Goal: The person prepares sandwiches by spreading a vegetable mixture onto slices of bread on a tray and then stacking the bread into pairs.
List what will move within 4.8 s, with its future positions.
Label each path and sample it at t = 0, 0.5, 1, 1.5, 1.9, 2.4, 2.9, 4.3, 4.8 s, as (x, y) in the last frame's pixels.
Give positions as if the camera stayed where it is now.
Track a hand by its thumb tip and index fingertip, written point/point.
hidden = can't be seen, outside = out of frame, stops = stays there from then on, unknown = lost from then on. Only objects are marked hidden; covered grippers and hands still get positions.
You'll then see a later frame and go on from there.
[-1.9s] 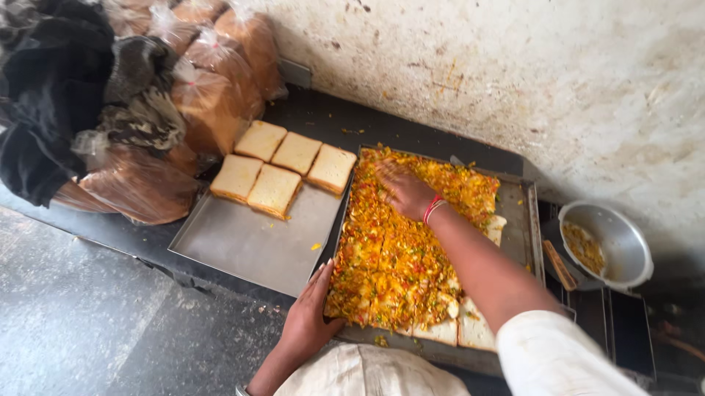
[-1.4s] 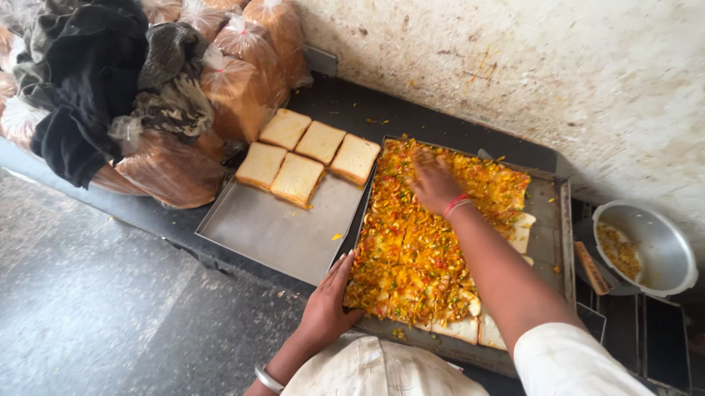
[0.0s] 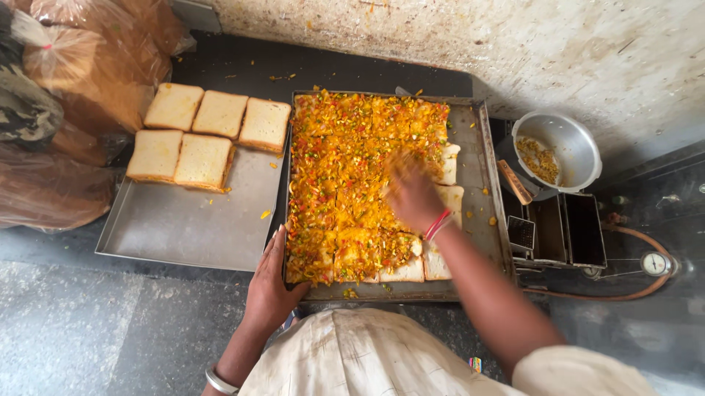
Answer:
right hand: (384, 191)/(388, 156) (430, 154)/(442, 127) (405, 173)/(437, 154) (410, 191)/(435, 164) (441, 115)/(452, 136) (418, 130)/(429, 103) (377, 248)/(357, 219) (400, 163)/(429, 135) (418, 93)/(429, 113)

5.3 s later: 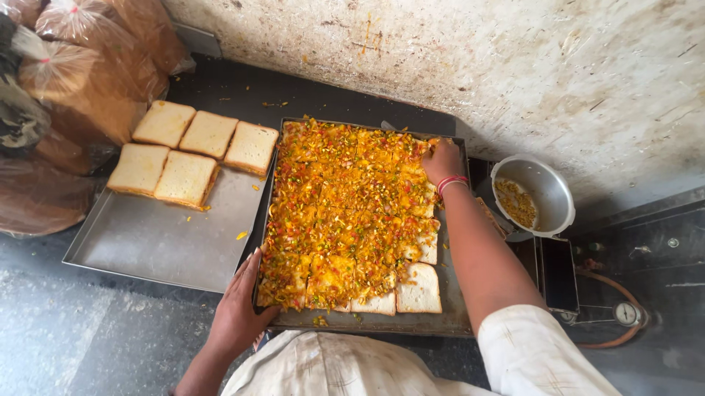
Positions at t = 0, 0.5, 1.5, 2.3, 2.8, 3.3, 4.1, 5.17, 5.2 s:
right hand: (428, 151)/(434, 147) (439, 175)/(434, 170) (437, 200)/(440, 190) (447, 162)/(437, 148) (444, 173)/(433, 171) (455, 193)/(441, 183) (453, 196)/(449, 188) (470, 283)/(466, 265) (474, 283)/(469, 265)

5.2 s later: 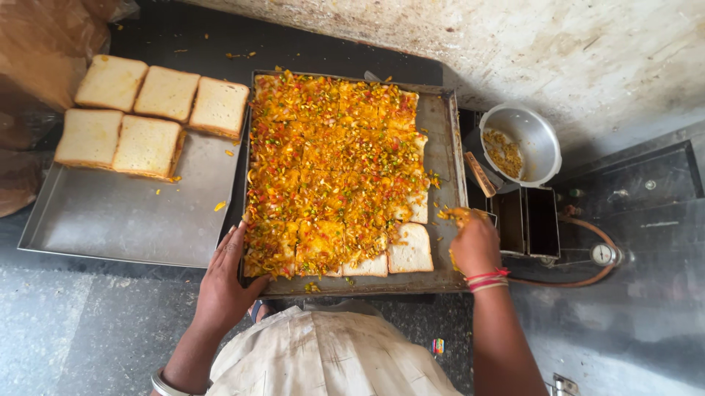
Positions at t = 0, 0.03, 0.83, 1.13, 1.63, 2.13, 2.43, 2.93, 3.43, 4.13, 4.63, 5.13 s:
left hand: (267, 279)/(240, 222) (267, 279)/(241, 223) (268, 279)/(244, 223) (267, 279)/(243, 225) (264, 281)/(226, 220) (265, 280)/(225, 220) (265, 280)/(228, 221) (263, 282)/(227, 221) (236, 295)/(222, 227) (224, 310)/(220, 236) (233, 299)/(213, 228) (228, 288)/(213, 230)
right hand: (460, 235)/(455, 217) (463, 235)/(458, 217) (444, 243)/(433, 219) (446, 226)/(440, 214) (425, 208)/(433, 211) (370, 198)/(364, 190) (377, 221)/(380, 199) (401, 183)/(398, 166) (373, 301)/(356, 282) (318, 312)/(309, 292) (290, 261)/(287, 251) (272, 289)/(258, 283)

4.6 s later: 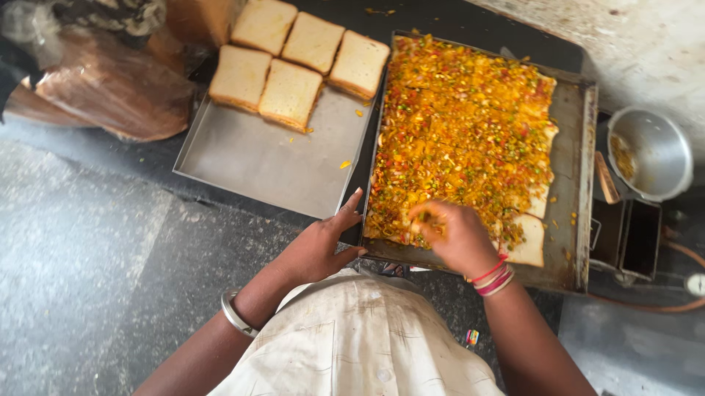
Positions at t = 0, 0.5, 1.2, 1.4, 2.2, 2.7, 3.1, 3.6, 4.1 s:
yellow chopped vegetable mixture: (460, 141) (462, 140) (448, 136) (465, 139) (460, 136) (454, 136) (451, 137) (443, 139) (460, 138)
left hand: (363, 253)/(355, 183) (354, 242)/(350, 185) (363, 227)/(349, 190) (371, 211)/(351, 168) (370, 219)/(360, 172) (371, 218)/(354, 167) (379, 217)/(353, 165) stops
right hand: (417, 227)/(414, 217) (389, 250)/(376, 243) (436, 178)/(428, 165) (365, 197)/(371, 158) (401, 107)/(399, 80) (383, 158)/(382, 127) (391, 108)/(386, 77) (410, 86)/(410, 54) (389, 154)/(393, 133)

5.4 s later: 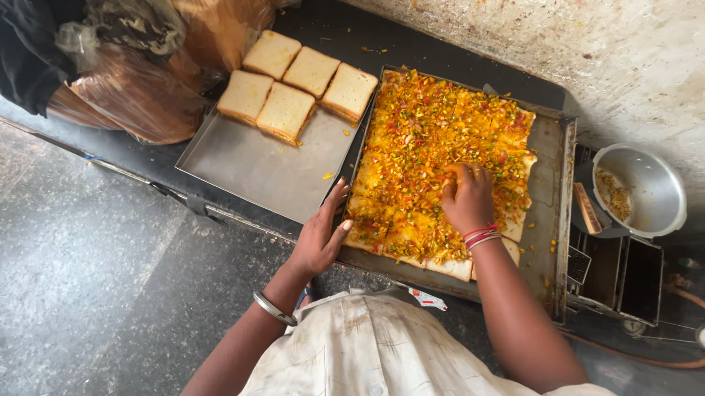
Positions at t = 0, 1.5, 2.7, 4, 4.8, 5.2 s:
left hand: (349, 222)/(339, 180) (351, 223)/(338, 181) (360, 255)/(358, 186) (364, 250)/(356, 179) stops
right hand: (447, 181)/(448, 167) (364, 205)/(372, 165) (395, 163)/(408, 130) (394, 188)/(404, 155) (428, 223)/(424, 187) (402, 202)/(417, 164)

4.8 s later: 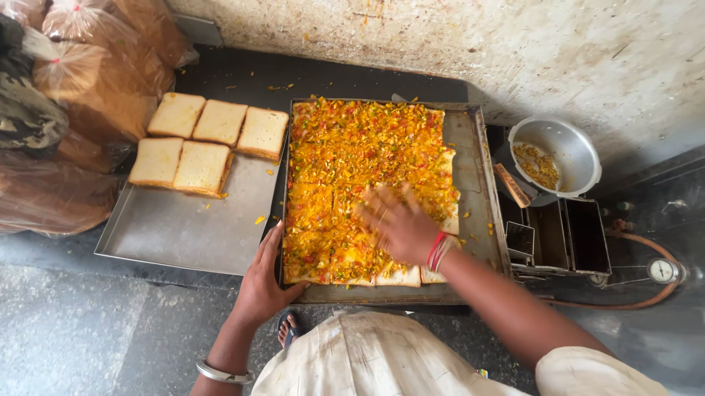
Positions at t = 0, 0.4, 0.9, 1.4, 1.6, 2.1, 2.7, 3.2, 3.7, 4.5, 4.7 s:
right hand: (368, 240)/(356, 205) (338, 225)/(345, 184) (406, 167)/(441, 138) (446, 144)/(448, 140) (411, 174)/(432, 157) (391, 135)/(418, 110) (366, 247)/(370, 208) (419, 226)/(448, 198) (438, 192)/(446, 185) (435, 285)/(437, 238) (454, 261)/(463, 229)

